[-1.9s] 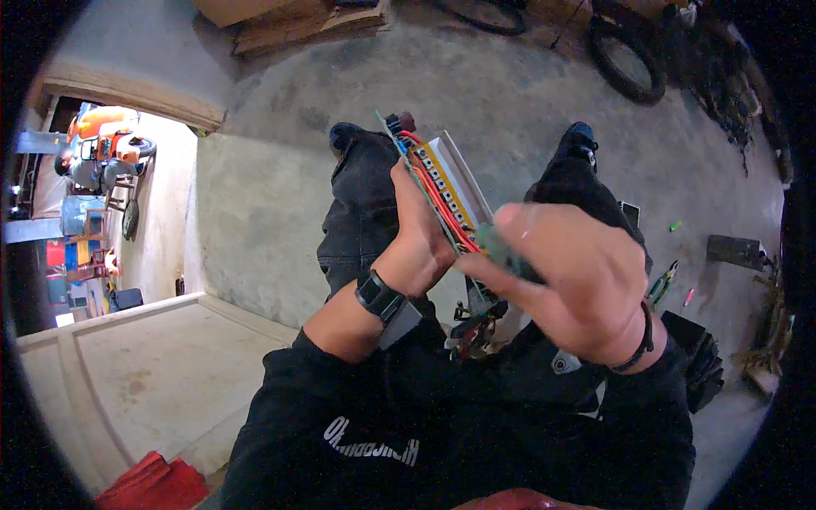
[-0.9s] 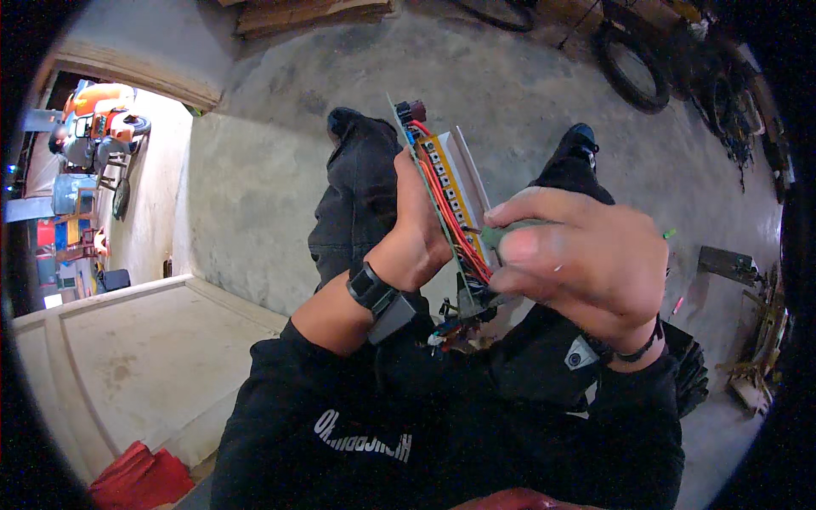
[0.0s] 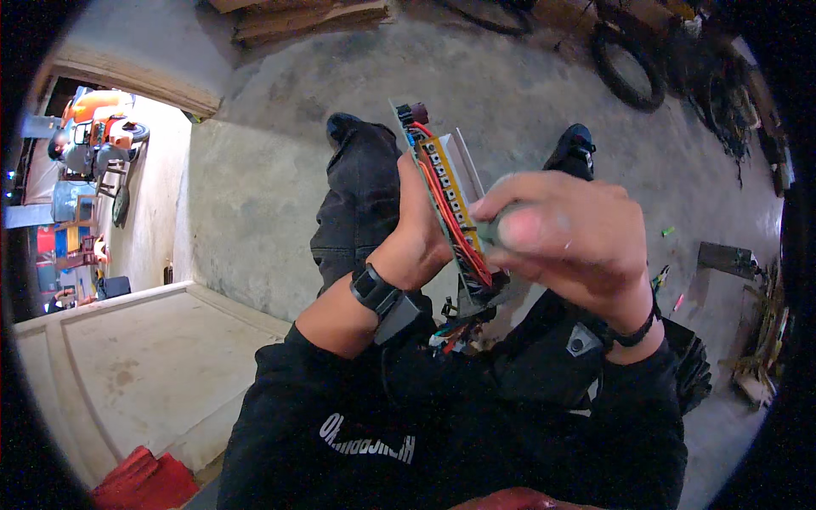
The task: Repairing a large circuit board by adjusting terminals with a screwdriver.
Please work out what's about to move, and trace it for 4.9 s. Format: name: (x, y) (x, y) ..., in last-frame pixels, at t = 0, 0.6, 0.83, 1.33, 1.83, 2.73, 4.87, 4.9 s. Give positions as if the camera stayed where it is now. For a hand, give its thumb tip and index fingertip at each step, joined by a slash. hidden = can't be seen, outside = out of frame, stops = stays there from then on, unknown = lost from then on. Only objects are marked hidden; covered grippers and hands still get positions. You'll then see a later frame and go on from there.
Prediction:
green circuit board with heatsink and wires: (449, 204) (446, 198) (449, 192) (450, 201) (446, 203) (414, 206) (439, 197) (433, 196)
green-handled screwdriver: (495, 229) (540, 217) (540, 205) (539, 242) (502, 239) (580, 156) (539, 233) (531, 240)
left hand: (417, 140)/(475, 150) (409, 144)/(474, 150) (414, 138)/(484, 143) (420, 139)/(474, 143) (414, 145)/(465, 155) (417, 188)/(452, 174) (408, 142)/(452, 157) (406, 146)/(449, 161)
right hand: (488, 265)/(493, 226) (479, 246)/(508, 194) (479, 247)/(497, 184) (520, 282)/(514, 268) (501, 285)/(484, 256) (610, 108)/(602, 108) (517, 157)/(506, 152) (505, 166)/(494, 160)

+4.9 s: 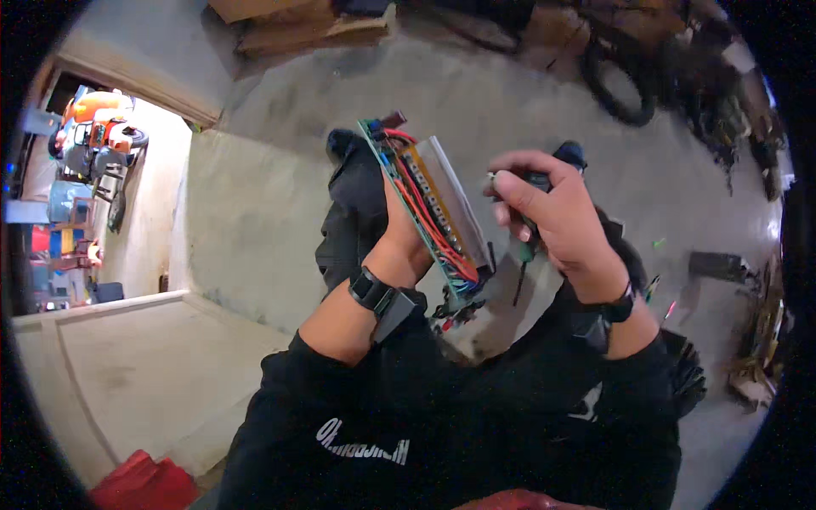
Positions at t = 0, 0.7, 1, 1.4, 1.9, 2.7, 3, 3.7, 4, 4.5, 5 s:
green-handled screwdriver: (527, 245) (524, 219) (491, 239) (495, 238) (496, 230) (498, 218) (500, 218) (614, 154) (560, 185) (536, 192) (536, 194)
small silver screw: (491, 176) (471, 220) (464, 221) hidden hidden hidden (455, 223) (461, 210) (465, 200) (458, 205) (452, 209)
left hand: (406, 163)/(447, 177) (387, 143)/(440, 155) (376, 142)/(442, 146) (372, 148)/(436, 150) (392, 147)/(448, 151) (389, 151)/(450, 153) (386, 152)/(448, 153) (422, 215)/(449, 188) (455, 227)/(472, 209) (425, 163)/(451, 160) (394, 153)/(450, 153)
right hand: (501, 178)/(491, 174) (487, 228)/(484, 210) (490, 240)/(486, 230) (483, 242)/(486, 229) (486, 233)/(483, 223) (481, 225)/(477, 195) (475, 227)/(487, 204) (661, 169)/(690, 103) (597, 207)/(652, 114) (542, 223)/(595, 139) (548, 225)/(606, 149)

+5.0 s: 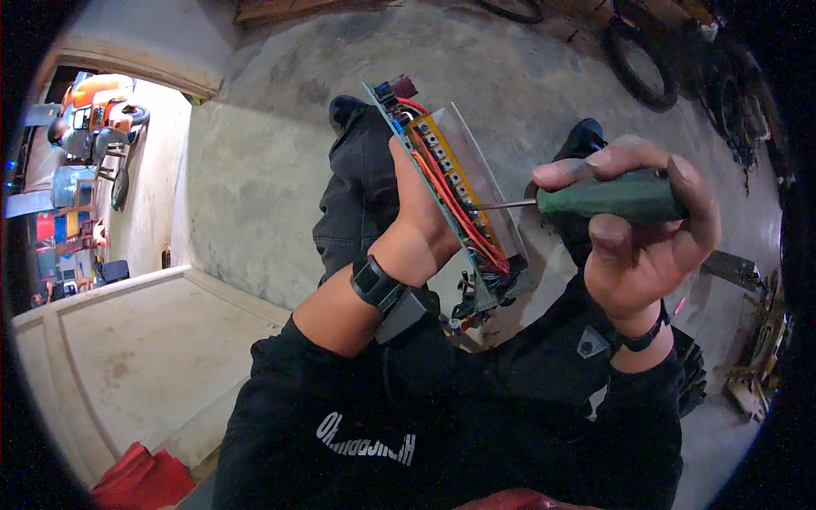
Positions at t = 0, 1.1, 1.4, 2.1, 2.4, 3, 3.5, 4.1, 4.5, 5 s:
green circuit board with heatsink and wires: (449, 194) (457, 195) (457, 195) (457, 191) (457, 194) (458, 192) (455, 192) (442, 173) (452, 179) (455, 186)
green-handled screwdriver: (580, 199) (581, 246) (576, 254) (585, 256) (580, 247) (534, 236) (562, 261) (560, 269) (559, 274) (554, 272)
small silver screw: (471, 207) (501, 211) (501, 213) hidden hidden hidden hidden hidden hidden hidden
left hand: (403, 122)/(470, 125) (415, 118)/(475, 132) (420, 125)/(476, 140) (441, 124)/(487, 134) (435, 123)/(489, 137) (424, 121)/(482, 134) (419, 121)/(479, 139) (413, 130)/(482, 143) (421, 128)/(488, 145) (422, 127)/(482, 144)
right hand: (588, 238)/(676, 158) (560, 300)/(589, 252) (544, 289)/(578, 241) (545, 308)/(556, 249) (541, 293)/(553, 247) (526, 278)/(542, 241) (527, 319)/(531, 316) (535, 297)/(529, 260) (525, 303)/(521, 301) (527, 326)/(524, 333)

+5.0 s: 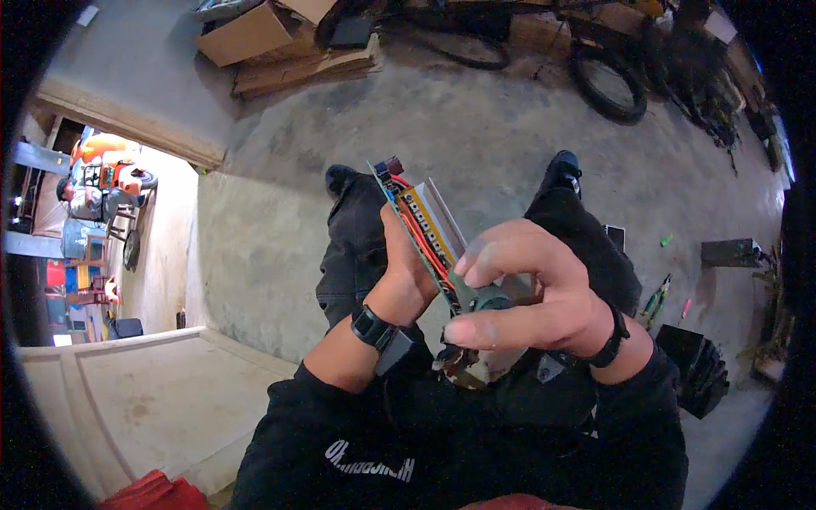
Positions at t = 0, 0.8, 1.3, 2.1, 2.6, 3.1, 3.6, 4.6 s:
green-handled screwdriver: (479, 293) (482, 266) (465, 269) (471, 261) (475, 256) (486, 236) (458, 296) (460, 272)
left hand: (393, 194)/(445, 201) (396, 194)/(445, 205) (405, 193)/(459, 200) (400, 198)/(450, 203) (404, 193)/(471, 198) (400, 197)/(468, 203) (407, 194)/(459, 200) (398, 200)/(461, 211)
right hand: (472, 340)/(452, 339) (474, 311)/(455, 295) (460, 286)/(427, 253) (451, 297)/(420, 277) (468, 296)/(450, 258) (475, 277)/(436, 250) (469, 315)/(429, 310) (464, 305)/(422, 302)

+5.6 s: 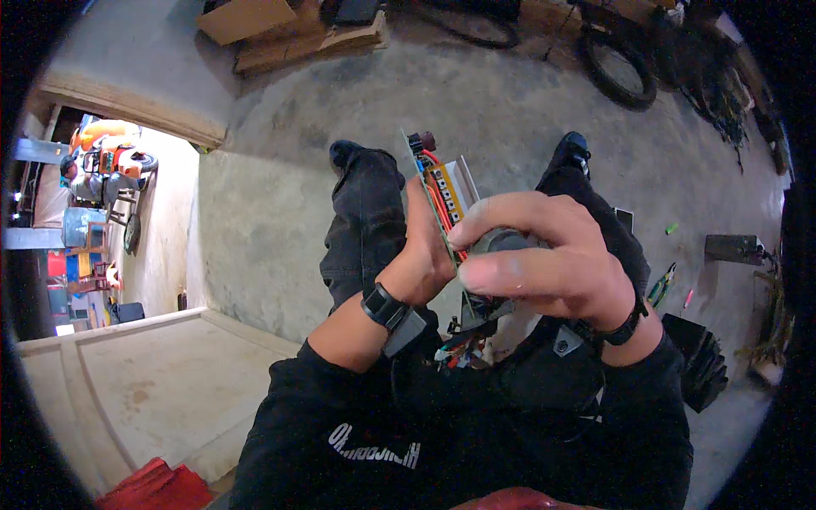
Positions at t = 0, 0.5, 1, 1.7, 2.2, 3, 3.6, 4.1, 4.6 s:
green circuit board with heatsink and wires: (451, 214) (448, 207) (456, 230) (455, 227) (455, 222) (462, 227) (462, 218) (458, 217) (460, 210)
green-handled screwdriver: (497, 245) (484, 237) (491, 232) (488, 252) (496, 237) (508, 214) hidden hidden hidden
left hand: (423, 166)/(472, 177) (423, 168)/(478, 181) (427, 165)/(486, 176) (428, 168)/(497, 184) (427, 165)/(488, 178) (428, 162)/(494, 165) (427, 166)/(472, 181) (424, 173)/(482, 185) (430, 164)/(488, 177)
right hand: (491, 290)/(462, 278) (482, 283)/(451, 252) (476, 264)/(453, 208) (462, 287)/(460, 217) (493, 279)/(455, 248) (475, 237)/(488, 163) (496, 279)/(451, 266) (474, 280)/(461, 240) (490, 279)/(459, 237)

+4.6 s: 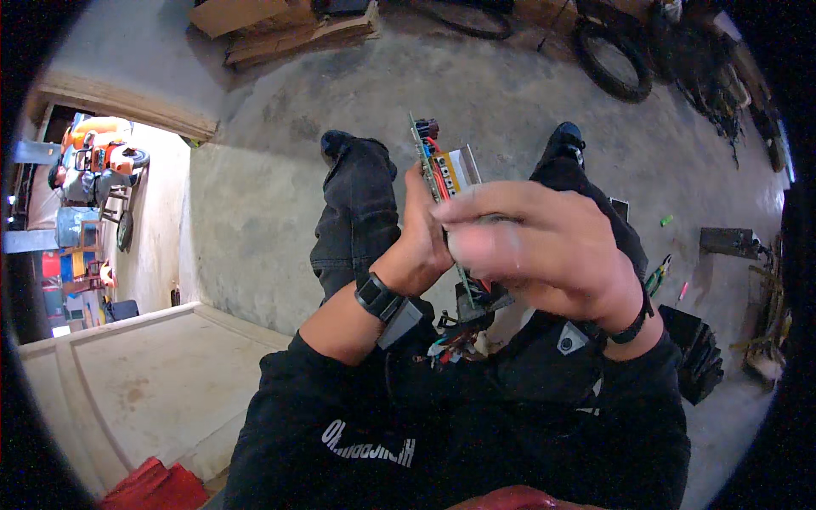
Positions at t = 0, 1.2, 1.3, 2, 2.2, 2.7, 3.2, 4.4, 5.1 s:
green circuit board with heatsink and wires: (453, 198) (458, 221) (454, 218) (360, 219) (369, 222) (387, 233) (392, 214) (393, 221) (288, 346)
green-handled screwdriver: hidden (612, 184) (635, 163) (479, 234) (476, 233) (493, 211) (512, 186) (573, 232) (563, 194)
left hand: (422, 152)/(481, 165) (412, 157)/(471, 171) (411, 160)/(467, 173) (367, 238)/(384, 211) (384, 246)/(393, 217) (402, 234)/(407, 214) (341, 169)/(381, 161) (354, 171)/(387, 169) (325, 367)/(327, 280)
right hand: (484, 266)/(450, 221) (588, 179)/(636, 118) (624, 133)/(654, 87) (483, 226)/(489, 226) (470, 235)/(482, 229) (474, 236)/(478, 235) (505, 177)/(509, 187) (550, 168)/(540, 160) (552, 118)/(536, 112)

